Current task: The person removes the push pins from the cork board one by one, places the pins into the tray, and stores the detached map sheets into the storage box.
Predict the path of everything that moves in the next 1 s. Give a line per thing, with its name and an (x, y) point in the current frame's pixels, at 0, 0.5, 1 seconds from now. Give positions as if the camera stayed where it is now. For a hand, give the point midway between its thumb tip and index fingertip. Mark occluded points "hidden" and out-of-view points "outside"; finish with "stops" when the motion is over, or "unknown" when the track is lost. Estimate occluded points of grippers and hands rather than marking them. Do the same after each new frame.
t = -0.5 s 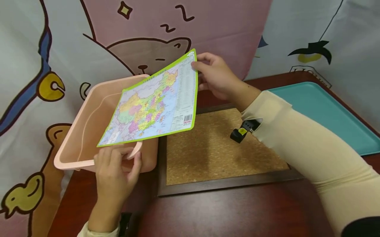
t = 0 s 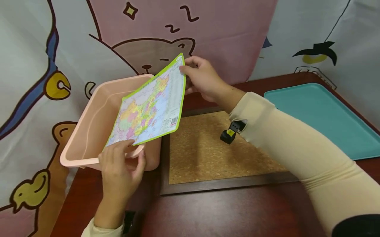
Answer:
right hand: (182, 65) (168, 72) (159, 75)

